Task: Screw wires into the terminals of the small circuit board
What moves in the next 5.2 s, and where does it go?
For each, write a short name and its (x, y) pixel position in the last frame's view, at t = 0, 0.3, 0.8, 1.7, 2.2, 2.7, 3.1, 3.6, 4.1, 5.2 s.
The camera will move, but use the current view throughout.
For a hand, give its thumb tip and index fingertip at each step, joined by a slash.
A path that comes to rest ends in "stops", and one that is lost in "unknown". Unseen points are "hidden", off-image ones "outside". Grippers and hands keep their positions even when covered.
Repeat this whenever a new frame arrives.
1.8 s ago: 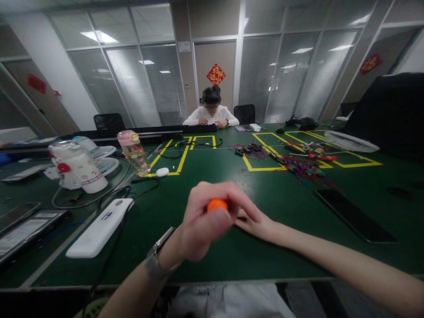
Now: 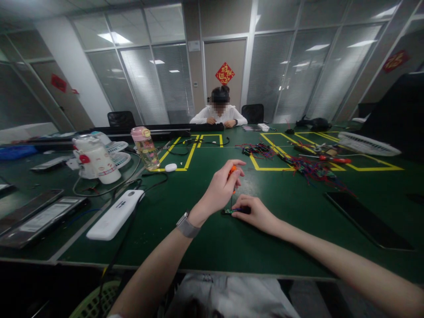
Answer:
left hand: (241, 171)/(247, 166) (244, 174)/(252, 170) (233, 166)/(243, 160) (237, 172)/(239, 169) (229, 167)/(238, 163) (237, 172)/(236, 170) (237, 172)/(242, 165) (236, 172)/(246, 168) (245, 177)/(242, 176) (234, 174)/(246, 165)

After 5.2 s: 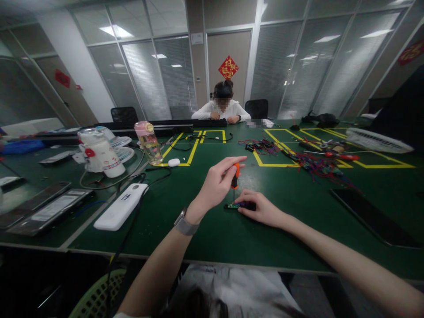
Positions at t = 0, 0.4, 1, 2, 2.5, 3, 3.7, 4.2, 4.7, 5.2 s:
left hand: (237, 168)/(250, 160) (244, 170)/(249, 166) (256, 178)/(257, 176) (241, 171)/(251, 165) (243, 170)/(243, 168) (240, 171)/(246, 167) (240, 172)/(244, 166) (236, 171)/(243, 161) stops

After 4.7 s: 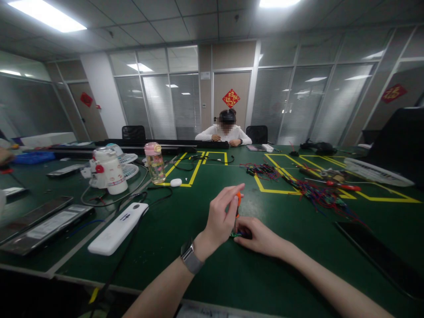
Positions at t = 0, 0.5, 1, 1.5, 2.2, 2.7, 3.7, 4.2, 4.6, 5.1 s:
left hand: (237, 198)/(247, 188) (238, 197)/(247, 188) (238, 199)/(248, 189) (235, 198)/(246, 189) (239, 199)/(246, 192) (237, 199)/(243, 190) (240, 199)/(243, 196) (239, 199)/(241, 196) (242, 200)/(246, 194) (241, 199)/(243, 196)
right hand: (237, 240)/(238, 236) (238, 240)/(238, 236) (237, 242)/(236, 236) (245, 243)/(237, 236) stops

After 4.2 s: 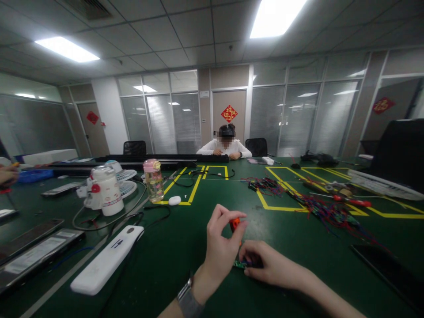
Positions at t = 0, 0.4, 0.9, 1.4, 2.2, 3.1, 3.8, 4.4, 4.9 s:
right hand: (251, 274)/(243, 265) (250, 273)/(243, 265) (250, 275)/(244, 266) (248, 274)/(244, 265) (246, 273)/(241, 264) (246, 272)/(243, 265) (246, 275)/(243, 265) (248, 261)/(246, 259) unknown

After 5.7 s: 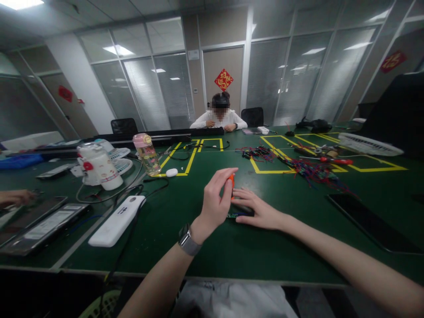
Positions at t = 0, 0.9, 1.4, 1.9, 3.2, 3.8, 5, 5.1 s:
right hand: (236, 221)/(227, 204) (231, 222)/(220, 213) (234, 223)/(228, 214) stops

